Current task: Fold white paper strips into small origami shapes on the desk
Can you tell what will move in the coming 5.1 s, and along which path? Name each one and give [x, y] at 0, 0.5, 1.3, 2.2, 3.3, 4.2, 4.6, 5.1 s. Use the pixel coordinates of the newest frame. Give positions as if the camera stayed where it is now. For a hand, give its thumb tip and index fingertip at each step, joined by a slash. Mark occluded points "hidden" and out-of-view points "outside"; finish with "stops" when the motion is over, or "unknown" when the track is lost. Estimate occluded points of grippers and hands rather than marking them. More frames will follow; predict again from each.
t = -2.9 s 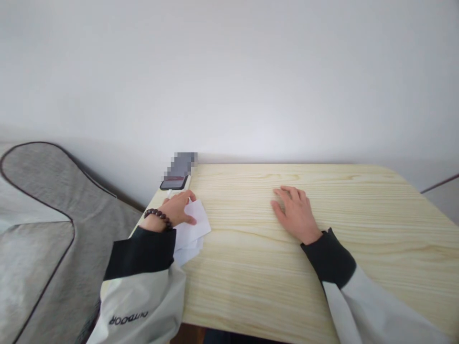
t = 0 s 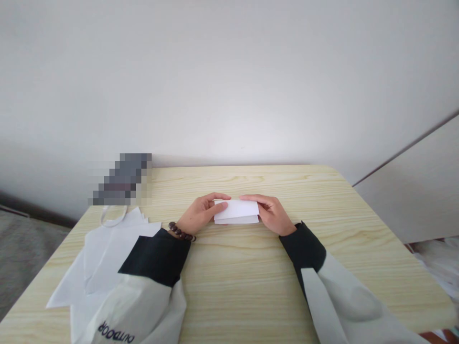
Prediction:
small white paper sheet: [237, 211] [235, 207] [235, 210] [235, 211] [234, 213] [239, 217] [239, 219] [238, 223]
left hand: [230, 204]/[231, 200] [231, 203]/[231, 200] [231, 201]/[230, 203] [230, 202]/[229, 205] [229, 204]/[227, 207] [231, 210]/[230, 214] [232, 213]/[231, 215] [231, 213]/[233, 217]
right hand: [253, 204]/[239, 198] [245, 203]/[241, 199] [244, 204]/[242, 202] [244, 205]/[240, 203] [247, 207]/[246, 211] [244, 207]/[244, 211] [243, 206]/[243, 211] [244, 211]/[243, 214]

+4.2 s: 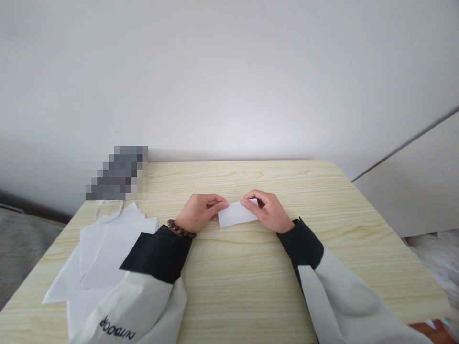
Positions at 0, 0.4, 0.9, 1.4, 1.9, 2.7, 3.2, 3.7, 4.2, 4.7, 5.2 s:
small white paper sheet: [237, 213] [237, 215] [237, 220] [242, 212] [233, 217] [232, 212] [231, 205] stops
left hand: [230, 206]/[229, 210] [230, 209]/[229, 211] [229, 209]/[231, 214] [222, 201]/[225, 207] [230, 205]/[230, 212] [229, 202]/[229, 208] [227, 204]/[228, 192] [226, 205]/[232, 198] stops
right hand: [243, 202]/[243, 207] [242, 202]/[242, 207] [243, 207]/[242, 210] [247, 200]/[247, 203] [243, 207]/[236, 207] [241, 203]/[241, 202] [242, 200]/[244, 204] [246, 202]/[232, 197] [241, 206]/[232, 204] stops

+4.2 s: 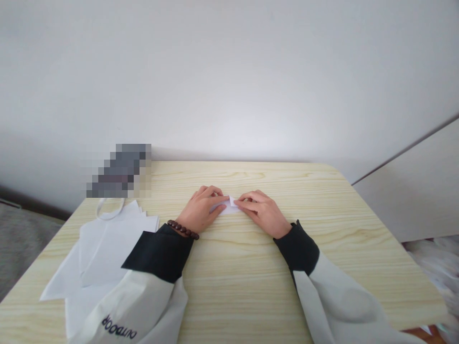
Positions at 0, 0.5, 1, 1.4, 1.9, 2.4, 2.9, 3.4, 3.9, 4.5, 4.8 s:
small white paper sheet: [230, 205] [230, 205] [230, 206] [230, 205] [230, 205] [231, 204] [226, 216] [227, 215] [228, 217] [229, 227] [231, 225]
left hand: [224, 204]/[231, 199] [223, 205]/[232, 196] [223, 205]/[231, 198] [224, 204]/[231, 197] [225, 203]/[230, 198] [229, 204]/[231, 195] [233, 204]/[231, 205] [228, 201]/[228, 206] [230, 203]/[228, 210] [232, 211]/[233, 215] [229, 211]/[230, 216]
right hand: [241, 207]/[232, 204] [241, 208]/[231, 203] [241, 208]/[232, 205] [240, 207]/[232, 205] [241, 207]/[232, 204] [245, 204]/[238, 206] [239, 205]/[238, 209] [240, 207]/[240, 211] [247, 208]/[244, 213] stops

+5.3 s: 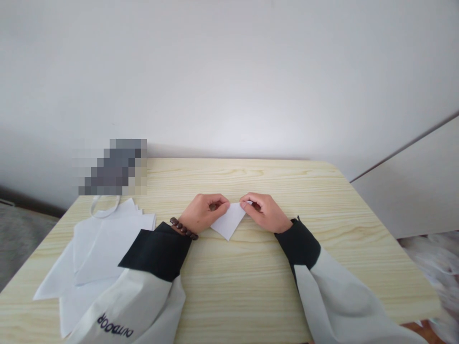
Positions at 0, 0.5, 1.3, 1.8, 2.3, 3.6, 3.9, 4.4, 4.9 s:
small white paper sheet: [229, 220] [235, 218] [230, 201] [234, 198] [231, 193] stops
left hand: [230, 204]/[229, 212] [231, 207]/[230, 214] [224, 195]/[220, 195] [225, 204]/[231, 196] [227, 205]/[232, 201] [232, 211]/[241, 203] stops
right hand: [242, 205]/[240, 210] [243, 200]/[241, 197] [238, 210]/[238, 190] [245, 201]/[238, 200] [240, 204]/[238, 203] [245, 195]/[248, 195] [245, 195]/[248, 196] [245, 194]/[250, 196] [246, 198]/[247, 201]

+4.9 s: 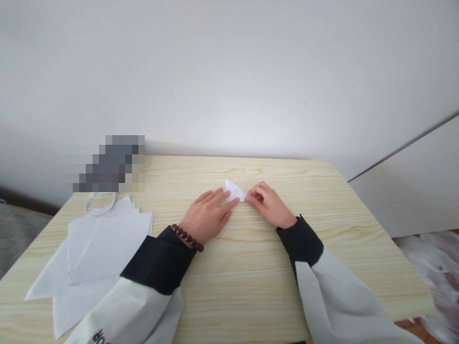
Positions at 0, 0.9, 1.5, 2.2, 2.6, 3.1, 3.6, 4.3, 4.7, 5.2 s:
small white paper sheet: [234, 192] [234, 191] [235, 191] [234, 192] [236, 195] [235, 198] [235, 201] stops
left hand: [229, 211]/[239, 200] [232, 209]/[240, 200] [234, 208]/[241, 201] [232, 209]/[238, 204] [233, 211]/[243, 206] [229, 204]/[230, 193] [229, 204]/[231, 192] [230, 204]/[233, 193] [228, 203]/[234, 192] [230, 203]/[234, 199]
right hand: [246, 197]/[247, 200] [247, 194]/[249, 197] [245, 197]/[249, 193] [247, 197]/[247, 190] [246, 197]/[246, 189] [241, 200]/[240, 190] [240, 202]/[240, 192] [239, 203]/[237, 195] [242, 198]/[237, 195] [245, 201]/[237, 200]

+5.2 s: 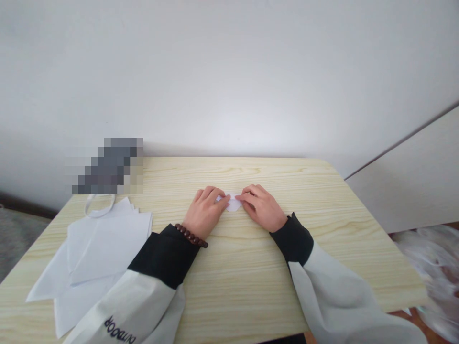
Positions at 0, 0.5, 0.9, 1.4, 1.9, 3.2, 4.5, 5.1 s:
left hand: [227, 203]/[231, 199] [224, 205]/[231, 198] [225, 205]/[227, 198] [224, 201]/[223, 194] [222, 200]/[223, 193] [227, 200]/[227, 192] [225, 200]/[225, 200] [222, 198]/[224, 198]
right hand: [242, 201]/[235, 200] [246, 202]/[239, 201] [247, 203]/[240, 201] [238, 199]/[236, 197] [237, 198]/[234, 199] [236, 202]/[238, 193] [238, 202]/[239, 210] [241, 195]/[237, 205]

